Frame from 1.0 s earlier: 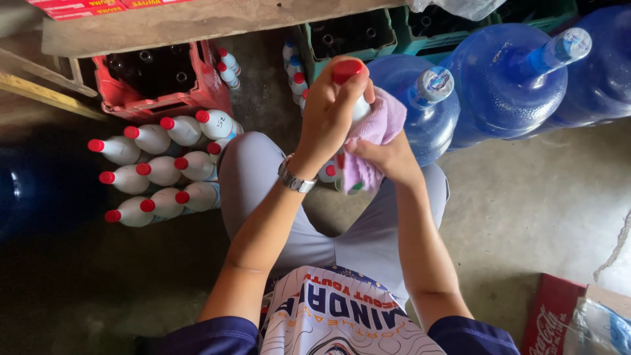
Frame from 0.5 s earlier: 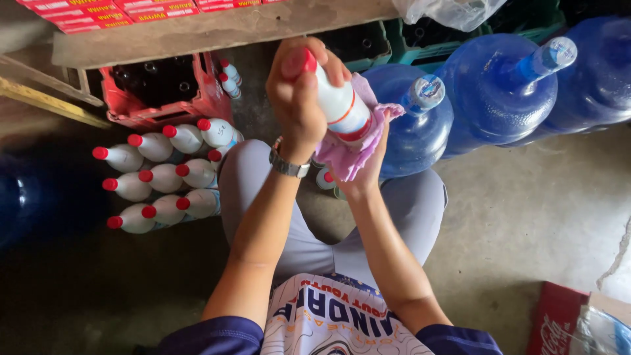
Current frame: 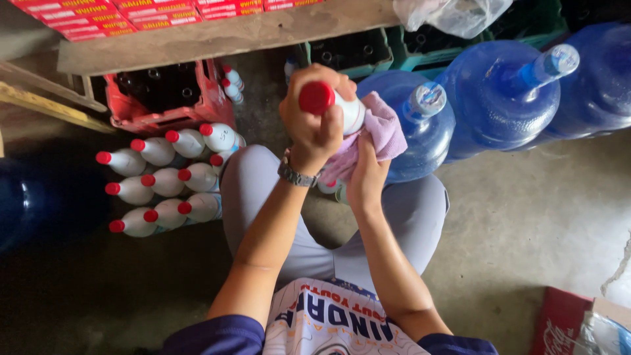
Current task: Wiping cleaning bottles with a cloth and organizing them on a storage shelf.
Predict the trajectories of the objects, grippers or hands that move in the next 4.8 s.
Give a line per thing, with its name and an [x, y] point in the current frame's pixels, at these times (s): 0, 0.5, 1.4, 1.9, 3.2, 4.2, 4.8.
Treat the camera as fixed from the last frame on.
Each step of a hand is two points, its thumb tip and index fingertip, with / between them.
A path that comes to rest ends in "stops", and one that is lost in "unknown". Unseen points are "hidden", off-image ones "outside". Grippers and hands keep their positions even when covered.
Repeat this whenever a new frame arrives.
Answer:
white bottle with red cap: [342, 110] [330, 123] [375, 175] [366, 149] [272, 112] hidden hidden
pink cloth: [375, 136] [360, 144] [382, 150] [385, 155] [368, 138] [377, 166] [377, 171]
left hand: [342, 102]/[332, 77] [330, 87]/[338, 66] [422, 211]/[410, 180] [379, 147]/[375, 119] [264, 86]/[256, 82] [285, 89]/[278, 83] [303, 69]/[294, 56]
right hand: [367, 130]/[374, 106] [316, 158]/[336, 108] [392, 147]/[385, 137] [386, 174]/[384, 142] [360, 149]/[365, 123] [368, 170]/[373, 149] [364, 172]/[369, 149]

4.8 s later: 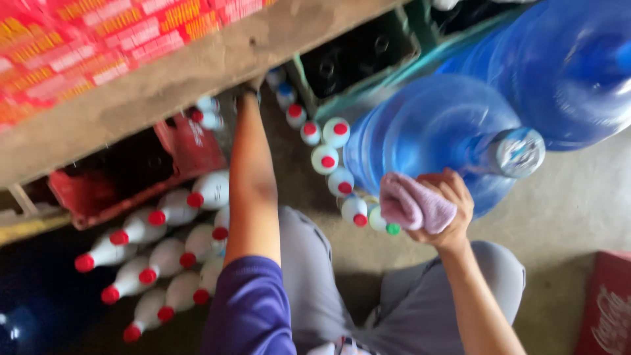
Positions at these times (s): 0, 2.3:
pink cloth: [414, 205] [369, 135]
right hand: [395, 204]/[399, 178] [361, 164]/[360, 148]

